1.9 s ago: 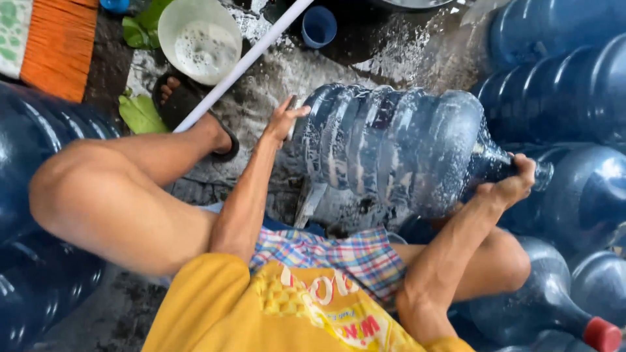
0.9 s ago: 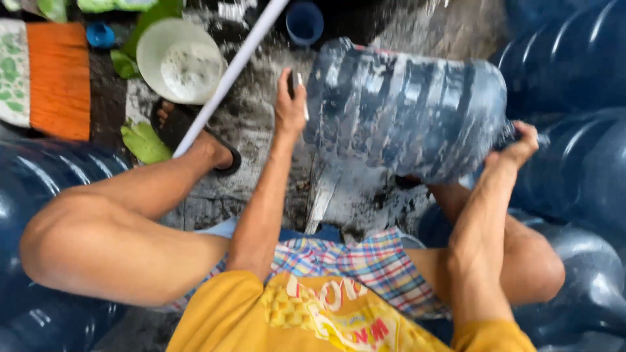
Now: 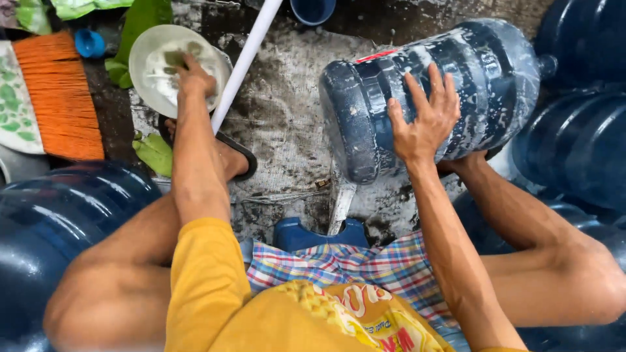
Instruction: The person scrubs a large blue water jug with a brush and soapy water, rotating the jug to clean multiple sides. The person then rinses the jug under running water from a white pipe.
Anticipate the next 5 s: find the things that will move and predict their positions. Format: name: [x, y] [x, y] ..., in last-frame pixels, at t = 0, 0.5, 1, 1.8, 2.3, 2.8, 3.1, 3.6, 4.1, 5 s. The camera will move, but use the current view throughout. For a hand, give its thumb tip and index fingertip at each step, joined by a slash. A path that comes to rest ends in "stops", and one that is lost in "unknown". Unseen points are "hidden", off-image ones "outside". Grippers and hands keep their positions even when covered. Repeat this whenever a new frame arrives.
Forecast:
large blue water jug with red label: [430, 98] [444, 93] [454, 101] [443, 93] [447, 89] [438, 96] [437, 92] [445, 96] [435, 111] [423, 105]
small dark scrub brush: [178, 61] [365, 113] [346, 78] [350, 111] [354, 137] [345, 105] [346, 150] hidden hidden [324, 133]
left hand: [208, 83]/[184, 53] [377, 123]/[365, 96] [359, 88]/[352, 60] [349, 52]/[346, 24] [374, 146]/[367, 117] [363, 100]/[342, 67] [365, 140]/[356, 117] [379, 71]/[365, 42] unknown
right hand: [391, 100]/[406, 76] [391, 109]/[397, 77] [393, 111]/[396, 80] [388, 105]/[391, 76] [393, 97]/[397, 67] [385, 83]/[391, 53] [385, 69]/[393, 39] [389, 89]/[397, 59] [387, 108]/[393, 80] [388, 86]/[393, 57]

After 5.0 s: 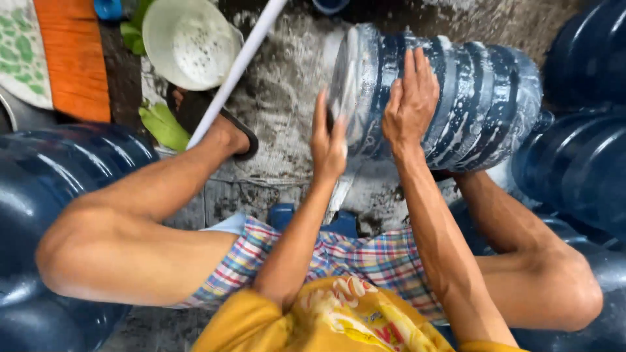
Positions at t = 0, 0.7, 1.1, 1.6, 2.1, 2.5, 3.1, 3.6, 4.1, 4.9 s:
large blue water jug with red label: [435, 100] [432, 119] [435, 121] [437, 121] [430, 121] [433, 122] [455, 104] [446, 113] [431, 116] [445, 94]
small dark scrub brush: [332, 117] [340, 81] [349, 102] [360, 130] [372, 157] [352, 67] [368, 79] [408, 145] [334, 87] [362, 75]
left hand: [343, 108]/[329, 82] [349, 93]/[336, 63] [370, 147]/[377, 123] [373, 130]/[379, 111] [378, 165]/[376, 136] [354, 79]/[356, 73] [371, 101]/[373, 71] [397, 154]/[407, 123] [344, 102]/[336, 85] [368, 90]/[359, 57]
right hand: [402, 77]/[411, 47] [391, 151]/[398, 126] [354, 162]/[384, 129] [349, 168]/[381, 140] [359, 150]/[381, 118] [423, 187]/[424, 184] [358, 144]/[393, 105] [373, 159]/[405, 133] [372, 143]/[394, 110] [405, 74]/[390, 57]

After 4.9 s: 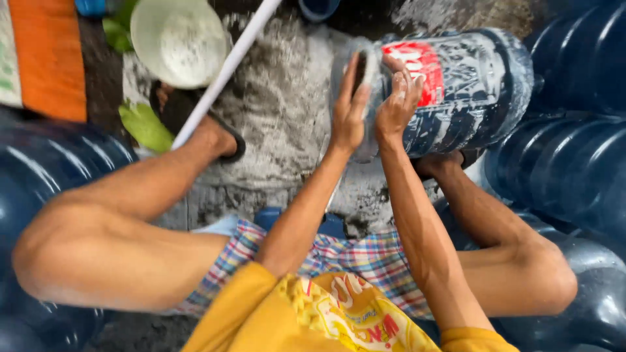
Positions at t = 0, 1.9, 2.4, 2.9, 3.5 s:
large blue water jug with red label: [435, 93] [466, 2] [457, 23] [453, 25] [444, 43]
small dark scrub brush: [359, 73] [368, 9] [360, 23] [339, 82] [322, 129]
left hand: [366, 88]/[355, 57] [385, 4]/outside [373, 15]/outside unknown
right hand: [398, 74]/[383, 59] [414, 5]/outside [405, 13]/outside [405, 8]/outside [404, 47]/[414, 19]

